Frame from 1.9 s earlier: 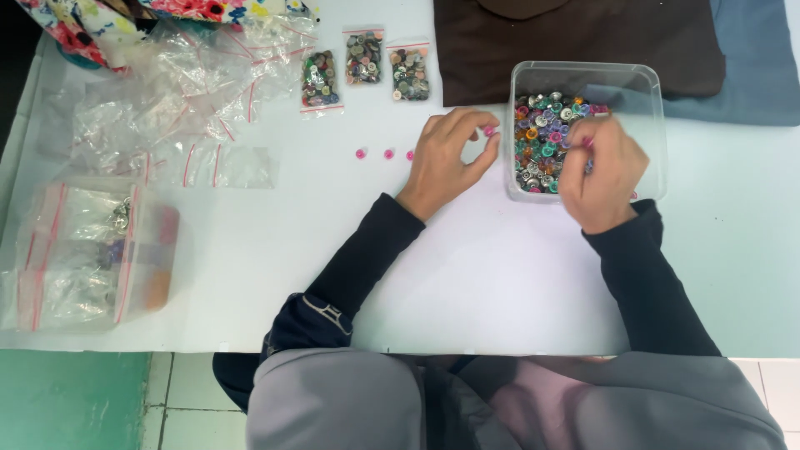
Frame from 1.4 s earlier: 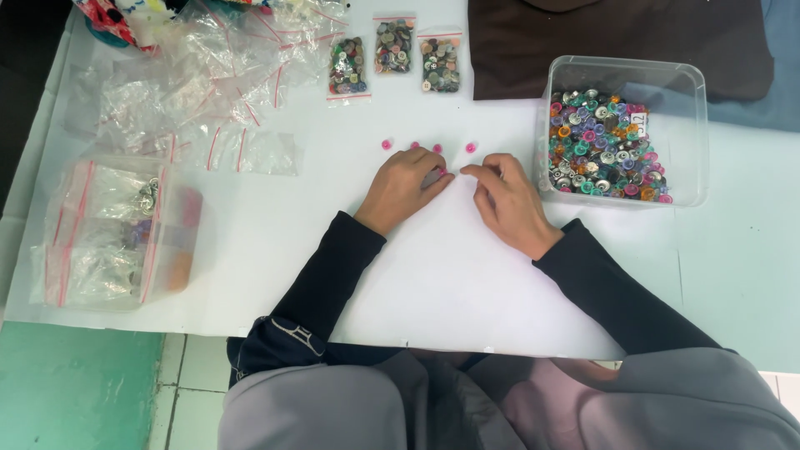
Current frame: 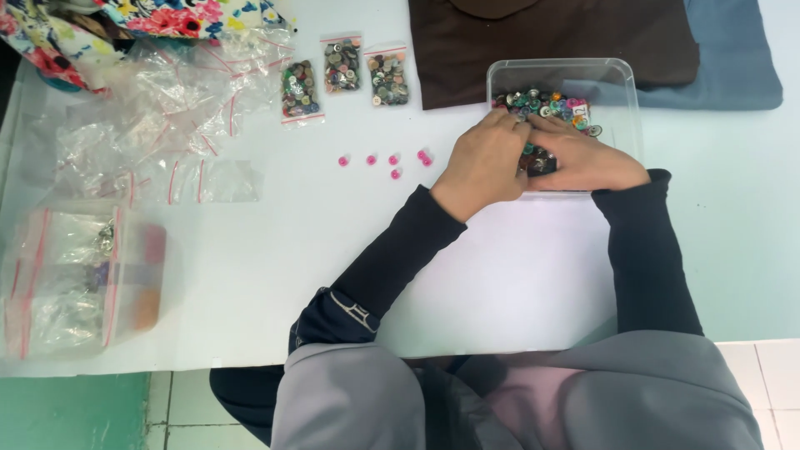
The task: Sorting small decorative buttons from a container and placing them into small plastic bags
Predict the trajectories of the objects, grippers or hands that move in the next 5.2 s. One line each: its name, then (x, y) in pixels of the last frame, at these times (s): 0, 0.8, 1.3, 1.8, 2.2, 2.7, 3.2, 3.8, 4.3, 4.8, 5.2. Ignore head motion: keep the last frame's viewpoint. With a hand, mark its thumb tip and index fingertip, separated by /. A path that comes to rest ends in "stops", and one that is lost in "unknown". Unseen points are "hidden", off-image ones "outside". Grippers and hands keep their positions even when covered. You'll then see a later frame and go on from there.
left hand: (525, 174)/(522, 138) (524, 142)/(531, 123) (515, 165)/(524, 109) (515, 157)/(525, 138) (534, 144)/(529, 116) (526, 145)/(539, 113) (536, 141)/(538, 128) (536, 125)/(541, 113) (525, 128)/(536, 123) (534, 115)/(540, 110) (542, 115)/(548, 103)
right hand: (521, 188)/(515, 135) (558, 141)/(549, 111) (516, 202)/(536, 115) (534, 169)/(538, 119) (557, 141)/(555, 94) (570, 110)/(560, 88) (560, 109)/(559, 110) (559, 109)/(553, 112) (555, 146)/(553, 127) (567, 94)/(568, 123) (570, 116)/(561, 120)

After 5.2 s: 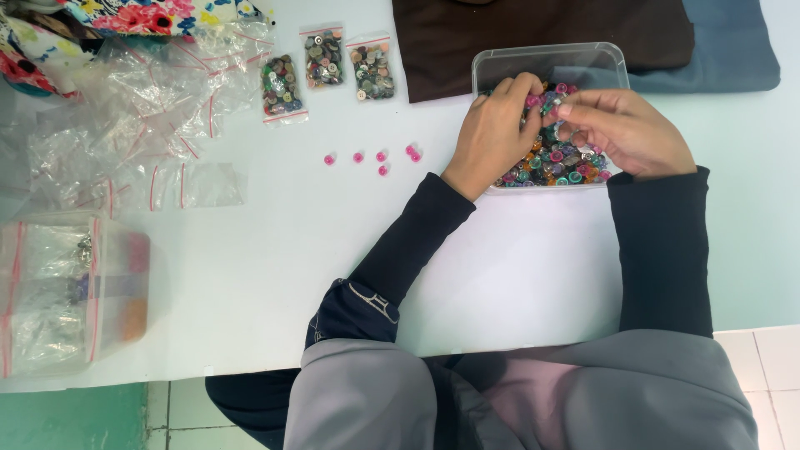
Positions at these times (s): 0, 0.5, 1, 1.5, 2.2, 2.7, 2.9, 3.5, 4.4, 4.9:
pink button: (531, 101) (509, 85) (346, 168) (325, 173) (327, 170) stops
pink button: hidden (550, 96) (447, 142) (367, 178) (365, 165) stops
left hand: (531, 110)/(537, 96) (515, 93)/(513, 78) (347, 172)/(350, 161) (323, 180)/(323, 169) (328, 179)/(322, 156) (328, 177)/(322, 151) (333, 179)/(323, 151) (460, 189)/(454, 170) (517, 147)/(523, 124) (529, 127)/(531, 112)
right hand: (560, 111)/(551, 114) (549, 105)/(544, 93) (402, 232)/(400, 228) (357, 185)/(360, 177) (373, 174)/(364, 151) (381, 168)/(373, 157) (381, 171)/(376, 159) (560, 118)/(540, 93) (516, 167)/(513, 129) (552, 118)/(544, 99)

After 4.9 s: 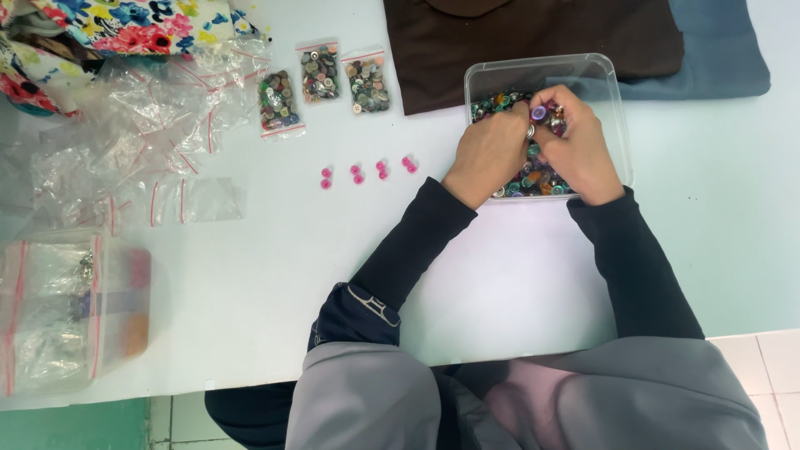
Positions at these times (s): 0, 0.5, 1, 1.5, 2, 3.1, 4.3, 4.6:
pink button: hidden hidden (537, 113) hidden hidden (431, 130) (288, 177) hidden
pink button: hidden hidden hidden hidden hidden (530, 118) (298, 174) hidden
handful of assorted buttons: (545, 117) (551, 118) (559, 113) (554, 111) (545, 134) hidden hidden hidden
left hand: (518, 136)/(519, 121) (511, 135)/(527, 112) (533, 123)/(541, 110) (530, 116)/(525, 119) (517, 108)/(527, 100) (440, 132)/(445, 119) (297, 182)/(288, 170) (284, 186)/(272, 172)
right hand: (539, 128)/(530, 110) (551, 110)/(557, 89) (560, 116)/(563, 86) (550, 118)/(552, 86) (532, 138)/(523, 133) (522, 118)/(535, 116) (304, 176)/(290, 169) (289, 176)/(274, 169)

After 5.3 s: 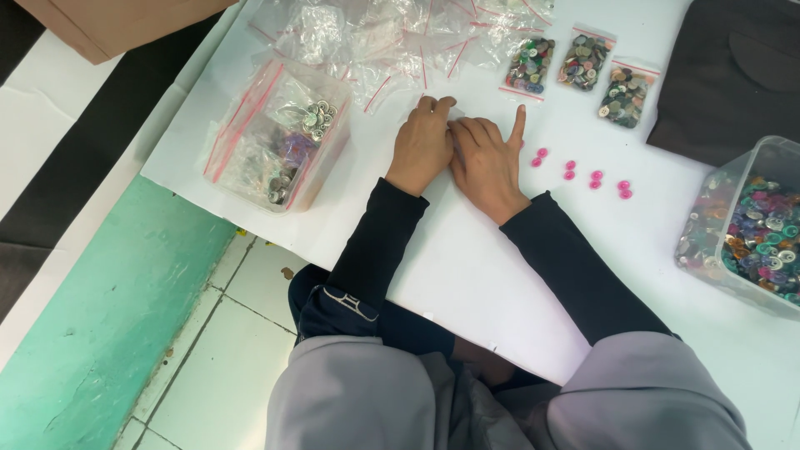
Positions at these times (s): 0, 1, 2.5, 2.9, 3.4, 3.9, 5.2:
small clear zip bag: hidden (518, 142) (492, 167) (488, 154) (491, 181) (464, 116) (497, 168)
pink button: hidden (512, 147) (512, 147) (512, 147) (512, 147) (512, 147) (484, 190)
left hand: (443, 131)/(450, 105) (506, 131)/(508, 129) (517, 142)/(523, 141) (511, 147)/(509, 137) (507, 149)/(512, 158) (454, 74)/(486, 82) (514, 139)/(527, 148)
right hand: (449, 145)/(453, 125) (557, 140)/(564, 137) (540, 156)/(546, 135) (517, 160)/(526, 143) (524, 165)/(514, 166) (511, 157)/(516, 126) (554, 152)/(531, 138)

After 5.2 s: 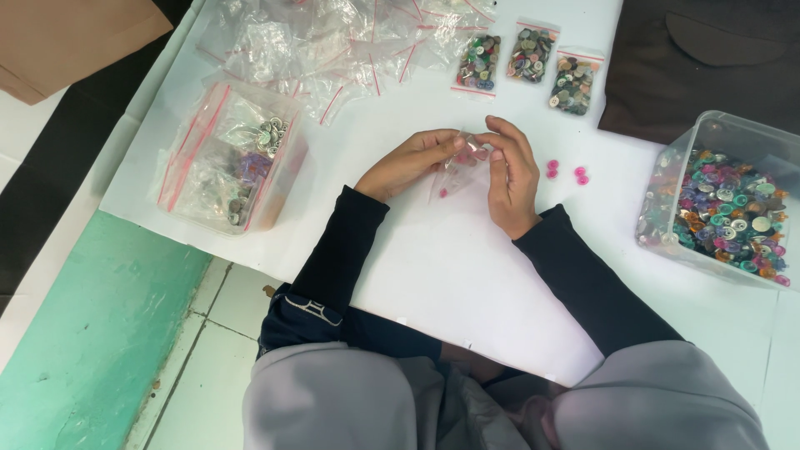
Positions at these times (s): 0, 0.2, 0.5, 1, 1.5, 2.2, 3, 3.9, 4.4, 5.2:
small clear zip bag: (455, 169) (453, 159) (446, 135) (457, 156) (467, 192) (445, 144) (512, 206) (527, 167) (500, 137) (501, 136)
pink button: (528, 157) (528, 157) (528, 157) (528, 157) (528, 157) (528, 157) (563, 169) hidden hidden hidden
pink button: hidden hidden hidden hidden hidden (526, 168) (559, 176) hidden hidden hidden
pink button: (442, 193) (446, 184) (451, 164) (450, 187) (443, 217) hidden hidden hidden hidden hidden
pink button: (475, 146) (451, 179) (455, 158) (455, 182) (449, 215) hidden hidden hidden hidden hidden
left hand: (464, 139)/(480, 147) (457, 124)/(480, 127) (428, 97)/(461, 98) (452, 116)/(477, 130) (484, 160)/(498, 172) (432, 101)/(464, 110) (518, 171)/(536, 185) (532, 123)/(554, 140) (491, 91)/(521, 93) (494, 93)/(521, 94)
right hand: (502, 149)/(479, 137) (508, 147)/(496, 127) (496, 161)/(488, 134) (507, 165)/(497, 153) (499, 175)/(500, 151) (518, 168)/(525, 139) (565, 172)/(567, 161) (580, 166)/(590, 144) (541, 176)/(533, 159) (537, 171)/(550, 167)

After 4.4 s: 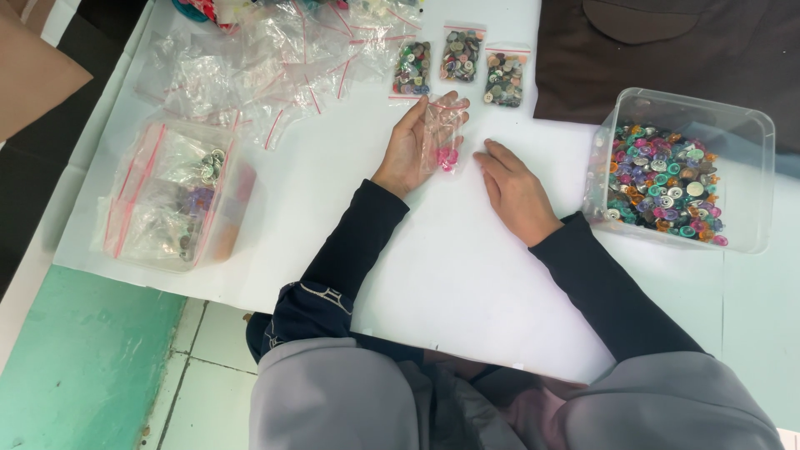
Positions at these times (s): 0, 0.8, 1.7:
left hand: (425, 94)/(456, 92) (428, 95)/(457, 93) (439, 102)/(470, 106)
right hand: (485, 170)/(476, 155) (483, 165)/(496, 159) (476, 178)/(476, 171)

